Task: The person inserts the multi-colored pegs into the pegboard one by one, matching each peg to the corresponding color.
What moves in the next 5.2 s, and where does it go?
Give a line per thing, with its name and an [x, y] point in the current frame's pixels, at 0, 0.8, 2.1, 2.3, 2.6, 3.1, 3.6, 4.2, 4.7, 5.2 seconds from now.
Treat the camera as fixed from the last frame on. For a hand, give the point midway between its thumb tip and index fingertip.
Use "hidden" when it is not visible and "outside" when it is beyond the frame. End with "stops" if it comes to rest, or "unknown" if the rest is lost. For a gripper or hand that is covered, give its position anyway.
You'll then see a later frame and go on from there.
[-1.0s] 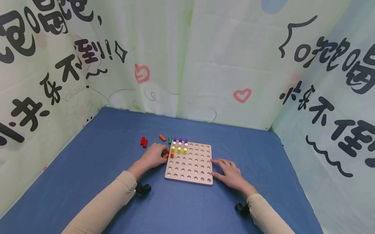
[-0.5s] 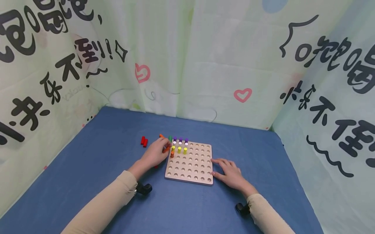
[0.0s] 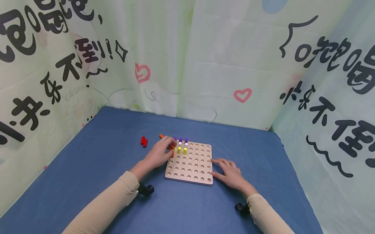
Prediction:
orange peg: [172, 148] [178, 154] stops
left hand: [180, 147] [184, 153] [184, 155] [184, 154] [183, 149] [178, 141] [173, 139] [166, 142] [171, 141] [175, 141]

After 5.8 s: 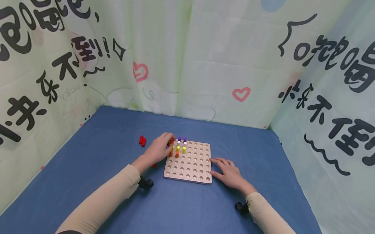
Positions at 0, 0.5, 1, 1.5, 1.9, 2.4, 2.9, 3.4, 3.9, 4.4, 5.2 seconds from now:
orange peg: [171, 142] [176, 144] [183, 152] [183, 155] stops
red peg: [144, 142] [144, 142] [144, 142] [144, 142] [144, 142] [144, 142] [144, 142] [144, 141] [145, 140] [146, 139] [152, 139]
left hand: [179, 143] [184, 146] [188, 150] [190, 153] [189, 153] [186, 152] [180, 146] [167, 139] [154, 138] [153, 140] [160, 140]

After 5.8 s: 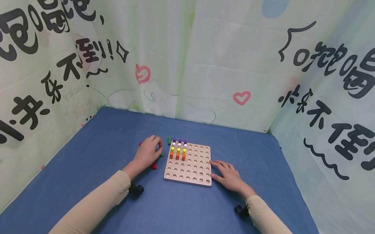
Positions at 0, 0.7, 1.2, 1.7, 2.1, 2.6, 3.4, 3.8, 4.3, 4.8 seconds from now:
red peg: [160, 144] [167, 153] [170, 157] [170, 160] stops
red peg: [140, 144] [140, 144] [140, 144] [140, 144] [140, 144] [140, 144] [145, 141] stops
left hand: [167, 147] [174, 154] [178, 158] [177, 161] [177, 159] [173, 155] [159, 144] [155, 144] stops

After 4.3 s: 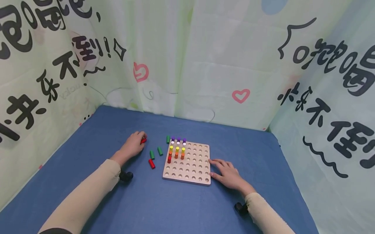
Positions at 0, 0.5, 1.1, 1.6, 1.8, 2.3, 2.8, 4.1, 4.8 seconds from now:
red peg: [144, 140] [146, 141] [152, 142] [161, 144] [165, 150] [174, 156] [175, 160] stops
left hand: [151, 140] [154, 141] [161, 143] [169, 147] [171, 148] [178, 152] [181, 155] [182, 156] [177, 156]

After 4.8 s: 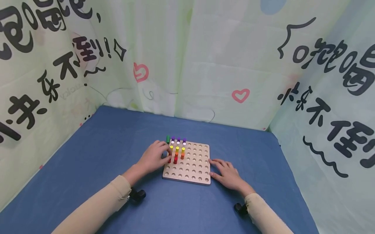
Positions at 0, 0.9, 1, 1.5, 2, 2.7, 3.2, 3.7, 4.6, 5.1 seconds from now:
red peg: hidden hidden hidden [148, 159] [151, 156] [165, 152] [174, 154] [182, 158] stops
left hand: [177, 156] [161, 156] [160, 156] [156, 159] [159, 159] [174, 152] [183, 153] [188, 156] stops

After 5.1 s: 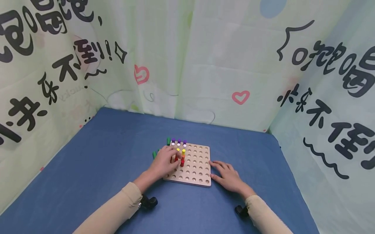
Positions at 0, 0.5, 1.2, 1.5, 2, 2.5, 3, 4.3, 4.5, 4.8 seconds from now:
green peg: [154, 155] [154, 155] [154, 155] [156, 154] [155, 156] [158, 157] [164, 160] [166, 166] [166, 166] hidden
left hand: [186, 159] [175, 150] [165, 152] [163, 153] [163, 155] [167, 156] [173, 159] [176, 167] [177, 167] [177, 160]

